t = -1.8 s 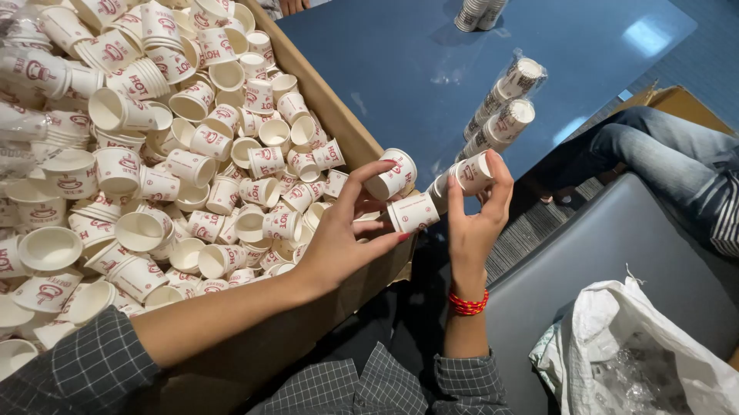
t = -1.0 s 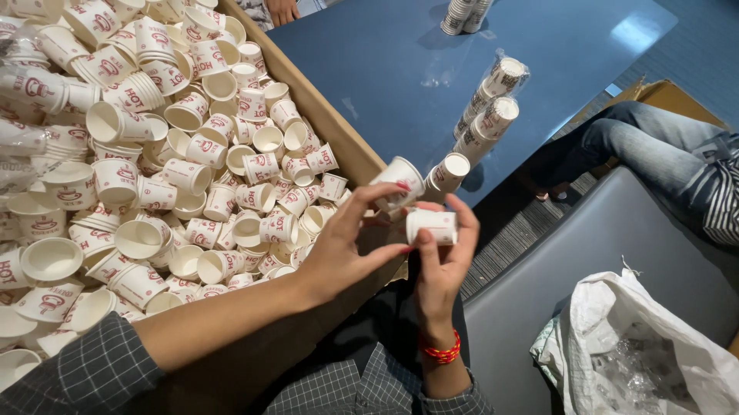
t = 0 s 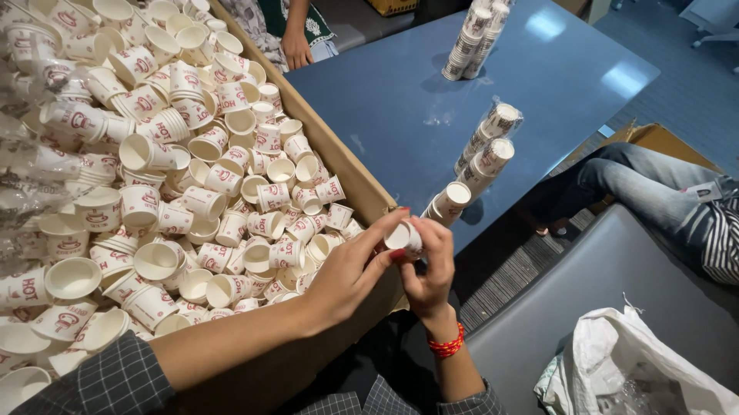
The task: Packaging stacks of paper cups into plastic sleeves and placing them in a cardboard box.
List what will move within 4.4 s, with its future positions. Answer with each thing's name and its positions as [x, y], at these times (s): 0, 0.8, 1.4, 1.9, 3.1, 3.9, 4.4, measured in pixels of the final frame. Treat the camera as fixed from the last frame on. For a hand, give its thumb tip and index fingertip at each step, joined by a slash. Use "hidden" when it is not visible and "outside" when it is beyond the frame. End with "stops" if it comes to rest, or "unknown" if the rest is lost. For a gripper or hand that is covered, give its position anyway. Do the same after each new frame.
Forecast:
white paper cup: [403, 237] [455, 205] [461, 206] hidden hidden hidden hidden
white paper cup: hidden hidden [401, 289] hidden [455, 204] stops
white paper cup: hidden hidden hidden hidden hidden [325, 235] [410, 272]
left hand: [399, 252]/[408, 213] [292, 283]/[307, 261] [394, 267]/[403, 259] [416, 296]/[415, 274] [337, 268]/[342, 254] [329, 249]/[322, 230] [394, 266]/[403, 263]
right hand: [400, 249]/[424, 221] [431, 207]/[468, 192] [379, 294]/[404, 267] [451, 178]/[460, 168] [420, 248]/[480, 228] [468, 266]/[500, 253] [389, 282]/[410, 254]

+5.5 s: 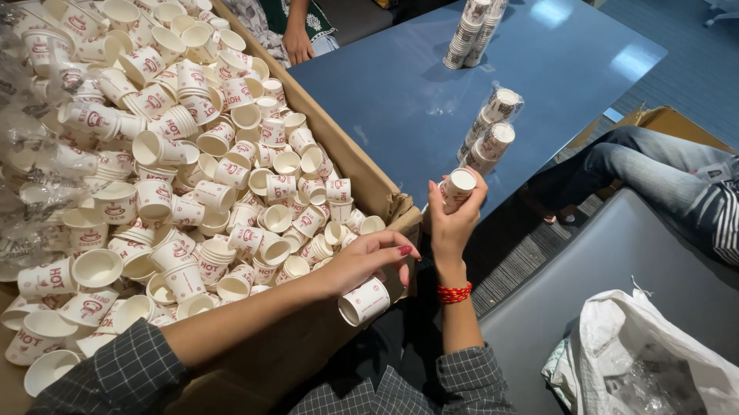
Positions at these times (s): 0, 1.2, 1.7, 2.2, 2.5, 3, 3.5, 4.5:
tall stack of paper cups: [443, 205] [443, 205] [443, 205] [443, 205] [443, 205] [443, 205] [443, 205] [467, 290]
clear plastic sleeve: hidden hidden [258, 96] [433, 358] [443, 332] [431, 245] [472, 182] [469, 300]
white paper cup: [458, 187] [455, 202] [455, 202] [455, 202] [455, 202] hidden hidden hidden
left hand: [402, 249]/[414, 255] [53, 121]/[26, 85] [240, 132]/[240, 138] [459, 279]/[487, 259] [447, 270]/[442, 263] [450, 213]/[453, 204] [433, 197]/[429, 200] [458, 229]/[458, 216]
right hand: [433, 184]/[462, 170] [415, 241]/[465, 222] [428, 250]/[483, 231] [468, 285]/[480, 271] [477, 261]/[471, 261] [494, 195]/[493, 196] [466, 203]/[471, 203] [477, 246]/[484, 239]

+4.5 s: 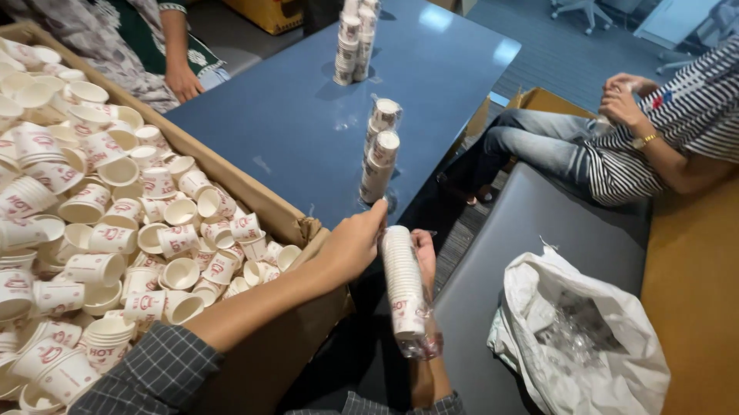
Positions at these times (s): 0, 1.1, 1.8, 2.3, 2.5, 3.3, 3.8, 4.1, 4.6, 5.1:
tall stack of paper cups: [403, 288] [359, 299] [365, 288] [359, 290] [391, 321] [417, 279] [383, 180] [386, 158] stops
clear plastic sleeve: [406, 297] [361, 298] [380, 275] [362, 288] [391, 321] [417, 280] [382, 180] [386, 157] stops
left hand: [382, 231]/[379, 219] [375, 236]/[366, 229] [397, 293]/[390, 255] [388, 300]/[385, 265] [397, 276]/[379, 274] [378, 236]/[384, 230] [327, 195]/[331, 189] [329, 193]/[335, 188] [335, 209]/[340, 202] [172, 236]/[167, 224]
right hand: [406, 242]/[411, 234] [362, 296]/[363, 292] [434, 252]/[434, 250] [389, 279]/[386, 273] [403, 261]/[396, 261] [370, 268]/[404, 231] [363, 203]/[394, 187] [368, 180]/[388, 172] [376, 185]/[400, 173] [382, 208]/[397, 190]

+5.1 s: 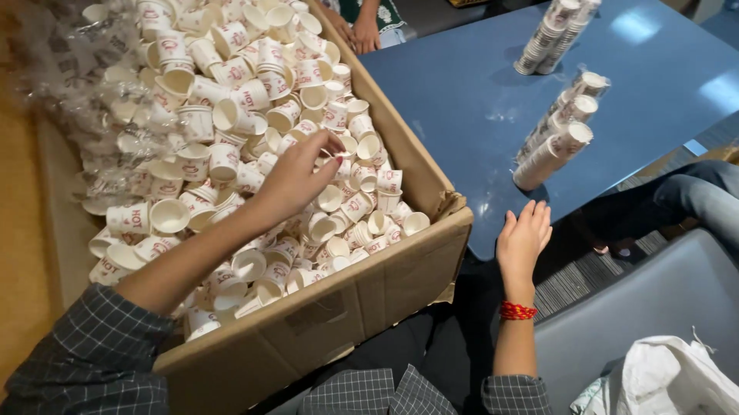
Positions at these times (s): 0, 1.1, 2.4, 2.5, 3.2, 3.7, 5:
short stack of paper cups: hidden hidden [322, 170] [339, 205] [467, 256] [489, 234] [488, 218]
left hand: [338, 162]/[337, 151] [247, 203]/[245, 169] [327, 183]/[329, 159] [348, 224]/[349, 191] [457, 274]/[465, 241] [445, 239]/[463, 207] [442, 220]/[465, 189]
right hand: [509, 214]/[532, 202] [499, 225]/[512, 209] [494, 229]/[504, 212] [493, 227]/[503, 211] [460, 269]/[468, 235] [477, 240]/[498, 223] [491, 244]/[530, 223]

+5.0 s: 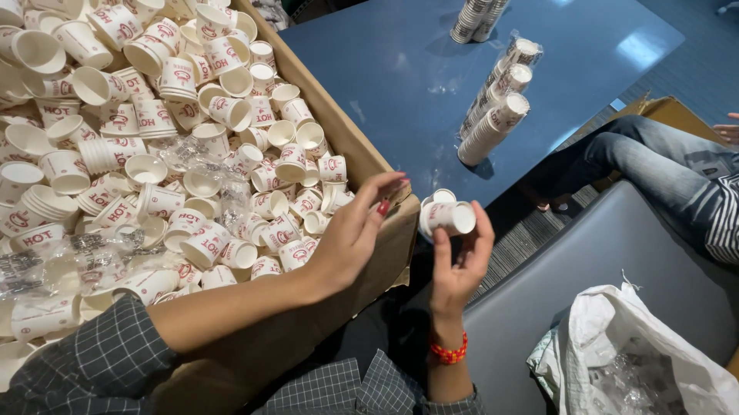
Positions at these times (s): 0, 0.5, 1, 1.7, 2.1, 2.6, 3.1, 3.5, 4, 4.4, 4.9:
white paper cup: [449, 218] [434, 198] [437, 198] hidden hidden hidden hidden hidden hidden hidden hidden
white paper cup: hidden hidden [395, 210] [436, 192] [440, 198] [441, 206] [441, 206] [441, 206] hidden hidden hidden
white paper cup: hidden hidden hidden hidden hidden hidden [389, 273] [487, 238] [456, 194] [446, 187] [446, 187]
white paper cup: hidden hidden hidden hidden hidden [340, 165] [380, 225] [378, 222] [385, 223] [384, 216] [469, 197]
white paper cup: hidden hidden hidden hidden hidden hidden hidden [380, 264] [387, 263] [391, 255] [384, 230]
left hand: [385, 214]/[405, 178] [357, 222]/[351, 198] [399, 216]/[406, 183] [378, 213]/[392, 195] [345, 231]/[351, 203] [352, 173]/[338, 172] [371, 200]/[396, 221] [361, 193]/[390, 222] [372, 199]/[397, 225] [372, 193]/[397, 218] [374, 198]/[395, 218]
right hand: [439, 230]/[474, 203] [422, 208]/[436, 192] [417, 251]/[461, 217] [420, 195]/[440, 179] [418, 207]/[472, 189] [474, 245]/[528, 238] [365, 277]/[400, 249] [480, 235]/[508, 212] [431, 188]/[465, 192] [424, 275]/[486, 247] [455, 196]/[491, 174]

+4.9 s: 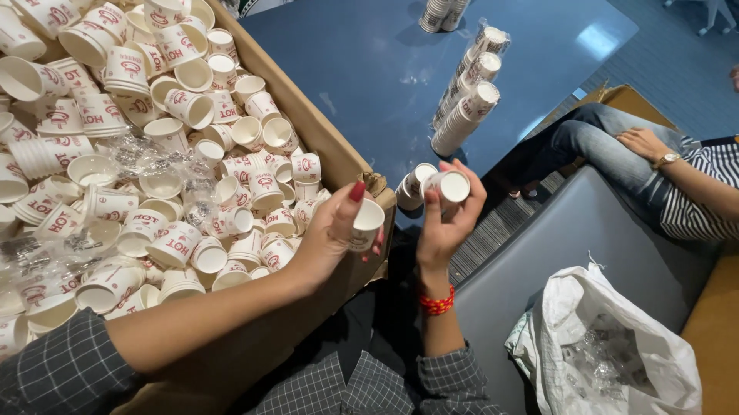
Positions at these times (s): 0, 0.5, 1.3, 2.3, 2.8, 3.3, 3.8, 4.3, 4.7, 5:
short stack of paper cups: [415, 188] [415, 188] [415, 188] [415, 188] [415, 188] [410, 191] [411, 203] stops
white paper cup: [447, 190] [417, 183] hidden hidden hidden hidden hidden hidden hidden hidden
white paper cup: [364, 225] [370, 237] [422, 180] [410, 186] hidden hidden hidden hidden hidden hidden
white paper cup: hidden hidden hidden [357, 219] [437, 173] [414, 185] [418, 195] stops
white paper cup: hidden hidden hidden hidden hidden hidden hidden [371, 218] [370, 317] hidden
left hand: [352, 193]/[374, 214] [356, 207]/[384, 220] [391, 240]/[395, 239] [359, 196]/[378, 183] [403, 269]/[404, 258] [308, 227]/[305, 216] [298, 254]/[284, 248] [374, 263]/[396, 256] [364, 269]/[402, 242] [357, 273]/[366, 264]
right hand: [432, 190]/[467, 167] [412, 251]/[453, 213] [418, 169]/[432, 152] [410, 247]/[455, 214] [423, 169]/[454, 156] [395, 191]/[420, 186] [403, 217]/[445, 196] [407, 247]/[427, 210] [417, 233]/[421, 220] [307, 325]/[316, 294]

